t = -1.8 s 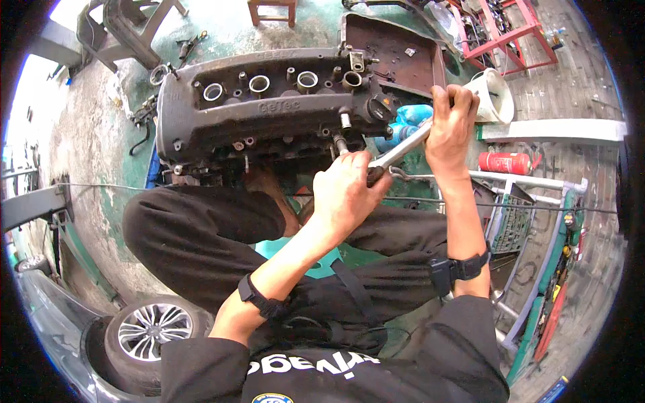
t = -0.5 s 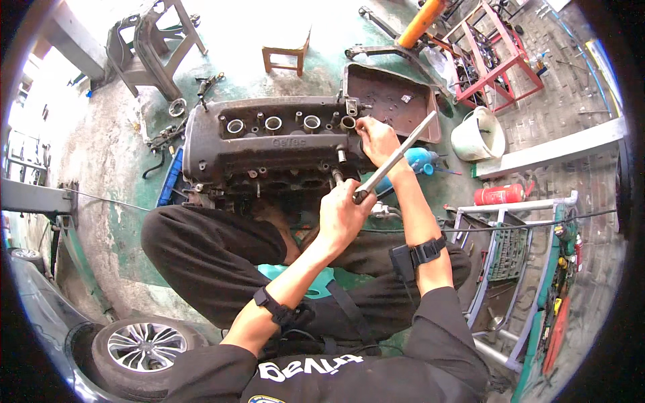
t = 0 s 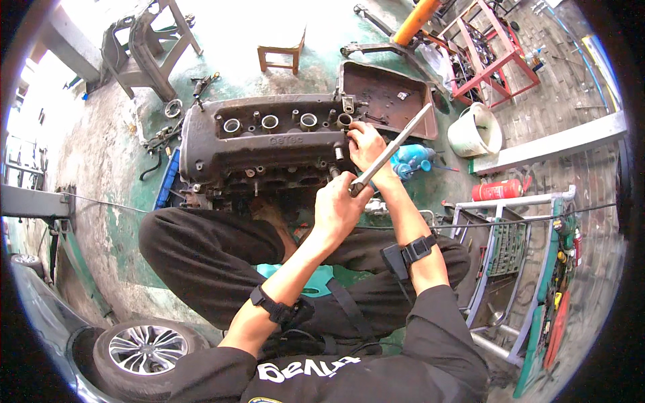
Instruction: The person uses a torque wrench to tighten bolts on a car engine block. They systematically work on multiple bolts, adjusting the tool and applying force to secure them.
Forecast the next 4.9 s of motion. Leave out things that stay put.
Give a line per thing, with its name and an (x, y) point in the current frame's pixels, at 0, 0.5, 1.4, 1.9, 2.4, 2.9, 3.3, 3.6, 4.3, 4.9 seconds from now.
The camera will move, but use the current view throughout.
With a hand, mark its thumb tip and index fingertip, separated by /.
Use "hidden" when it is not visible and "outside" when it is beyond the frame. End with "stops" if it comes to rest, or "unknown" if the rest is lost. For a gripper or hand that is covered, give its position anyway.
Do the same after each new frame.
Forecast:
silver torque wrench with socket extension: (387, 154) (363, 136) (294, 205) (346, 219) (390, 172) (384, 168) (374, 153) (335, 157) (307, 212) (315, 224)
left hand: (370, 189)/(355, 184) (360, 177)/(356, 182) (340, 198)/(338, 185) (308, 237)/(308, 230) (347, 217)/(333, 185) (351, 204)/(335, 196) (359, 214)/(344, 210) (354, 210)/(348, 208) (322, 290)/(320, 279) (291, 249)/(283, 256)
right hand: (352, 141)/(350, 133) (341, 201)/(344, 188) (358, 199)/(341, 179) (337, 188)/(336, 177) (350, 190)/(347, 177) (380, 165)/(403, 132) (365, 156)/(368, 134) (331, 162)/(333, 129) (290, 227)/(288, 217) (331, 215)/(336, 184)

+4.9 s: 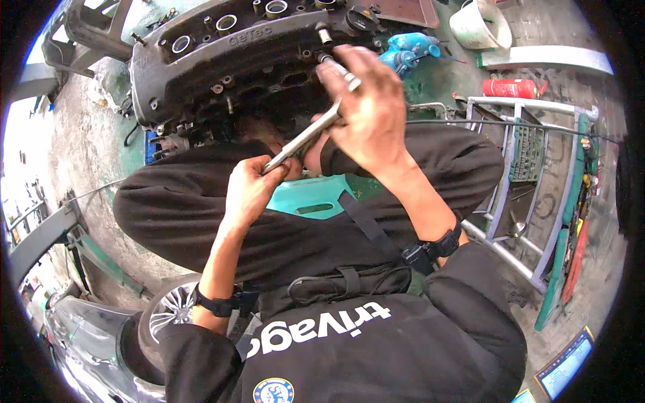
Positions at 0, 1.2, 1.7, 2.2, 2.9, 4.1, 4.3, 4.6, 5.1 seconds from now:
silver torque wrench with socket extension: (310, 131) (363, 85) (383, 54) (406, 65) (346, 49) (363, 132) (389, 97) (382, 92) (415, 85)
left hand: (288, 168)/(281, 178) (367, 128)/(345, 88) (373, 70)/(371, 50) (369, 78)/(371, 63) (356, 75)/(348, 40) (348, 138)/(322, 136) (331, 104)/(319, 66) (367, 110)/(366, 81) (378, 97)/(376, 78)
right hand: (329, 115)/(327, 73) (386, 83)/(358, 58) (387, 59)/(364, 0) (400, 51)/(397, 44) (338, 57)/(337, 29) (344, 89)/(357, 82) (375, 97)/(376, 74) (383, 86)/(362, 62) (411, 81)/(415, 70)

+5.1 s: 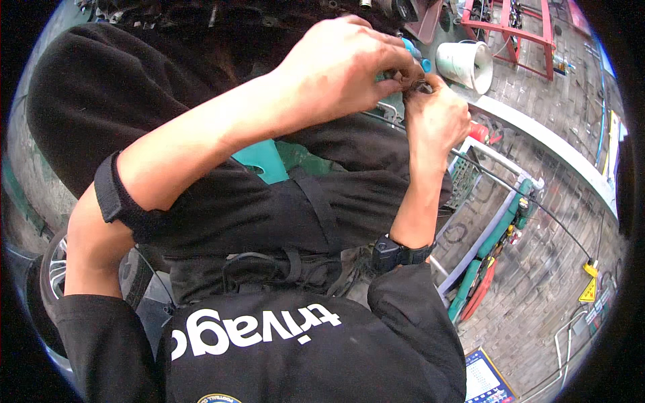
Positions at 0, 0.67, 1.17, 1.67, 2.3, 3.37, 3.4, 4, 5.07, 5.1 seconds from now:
silver torque wrench with socket extension: (428, 93) (447, 65) (445, 48) (353, 10) (351, 85) (406, 77) (403, 72) (414, 86) outside outside
left hand: (398, 87)/(408, 68) (415, 74)/(403, 47) (385, 76)/(393, 41) outside (367, 86)/(347, 84) (361, 80)/(378, 36) (371, 74)/(400, 20) (381, 92)/(394, 60) (407, 91)/(396, 65) (410, 90)/(399, 64)
right hand: (416, 85)/(425, 78) (422, 74)/(434, 39) (408, 36)/(479, 44) (361, 31)/outside (382, 86)/(428, 26) (391, 76)/(400, 43) (394, 77)/(400, 43) (395, 96)/(415, 75) outside outside

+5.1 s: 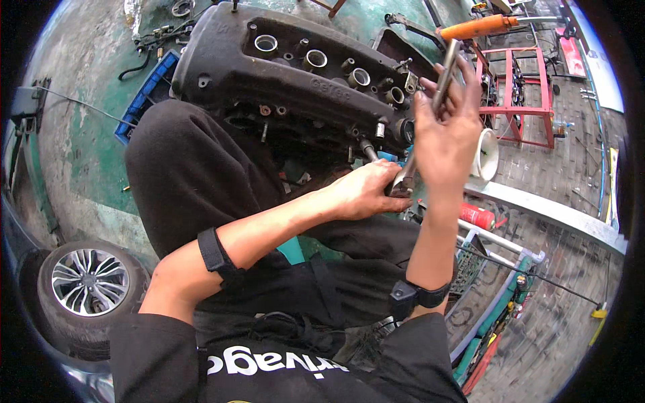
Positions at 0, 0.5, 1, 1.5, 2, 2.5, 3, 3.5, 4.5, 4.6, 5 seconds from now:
silver torque wrench with socket extension: (428, 123) (330, 136) (314, 188) (349, 210) (401, 212) (425, 164) (318, 169) (363, 212) (402, 208) (408, 203) (427, 188)
left hand: (407, 207)/(401, 184) (398, 192)/(381, 175) (384, 238)/(404, 206) (391, 185)/(396, 172) (390, 171)/(383, 172) (372, 181)/(368, 175) (363, 173)/(342, 161) (366, 214)/(369, 209) (369, 173)/(371, 145) (364, 173)/(366, 145) (362, 182)/(368, 169)
right hand: (425, 98)/(453, 65) (316, 137)/(310, 106) (273, 220)/(266, 177) (320, 257)/(321, 250) (375, 221)/(382, 212) (387, 165)/(397, 159) (352, 172)/(352, 148) (376, 195)/(378, 170) (375, 179)/(400, 145) (379, 180)/(397, 145) (448, 184)/(486, 197)

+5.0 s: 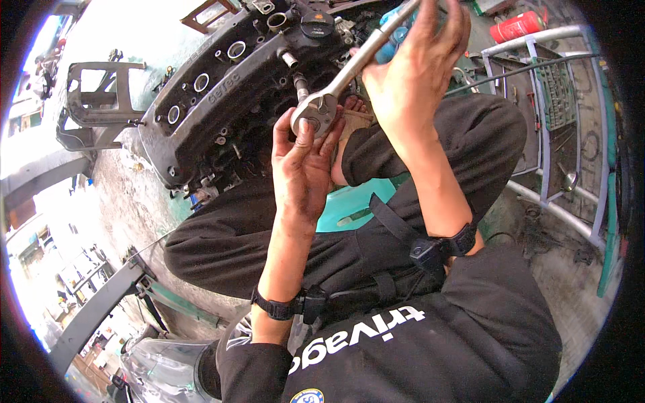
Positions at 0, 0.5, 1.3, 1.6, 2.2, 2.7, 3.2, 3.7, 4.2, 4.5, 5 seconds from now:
silver torque wrench with socket extension: (361, 58) (318, 49) (271, 137) (323, 146) (381, 106) (367, 58) (327, 32) (248, 106) (290, 141) (335, 136) (381, 110)
left hand: (298, 122)/(301, 104) (327, 137)/(319, 123) (256, 171)/(247, 150) (330, 182)/(325, 161) (306, 144)/(288, 96) (330, 121)/(306, 95) (333, 116)/(312, 99) (273, 135)/(254, 130) (281, 172)/(273, 162) (352, 167)/(350, 189) (330, 151)/(307, 137)
right hand: (387, 27)/outside (303, 112)/(336, 43) (328, 97)/(328, 68) (316, 126)/(305, 90) (329, 117)/(316, 104) (379, 55)/(394, 11) (312, 83)/(340, 9) (285, 110)/(251, 85) (320, 100)/(339, 36) (328, 109)/(320, 77) (330, 125)/(309, 109)

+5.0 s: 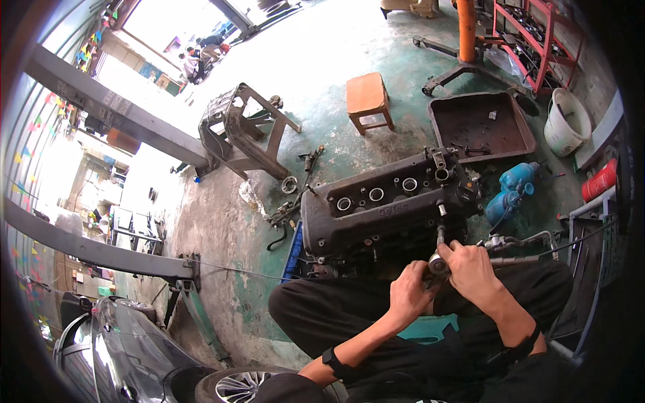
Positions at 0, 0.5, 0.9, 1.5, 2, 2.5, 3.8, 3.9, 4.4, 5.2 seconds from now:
silver torque wrench with socket extension: (484, 263) (483, 214) (444, 207) (424, 262) (431, 277) (474, 277) (386, 271) (384, 276) (380, 276) (391, 271)
left hand: (440, 281)/(430, 266) (451, 262)/(442, 236) (463, 284)/(467, 266) (473, 260)/(464, 237) (446, 291)/(443, 281) (429, 281)/(439, 248) (432, 270)/(430, 270) (425, 273)/(424, 269) (418, 277)/(418, 269) (435, 264)/(435, 259)
right hand: (450, 264)/(443, 249) (482, 224)/(495, 187) (451, 233)/(455, 197) (480, 238)/(485, 234) (450, 242)/(462, 230) (439, 273)/(437, 260) (453, 246)/(448, 246) (453, 236)/(446, 237) (442, 222)/(437, 228) (441, 231)/(436, 235)

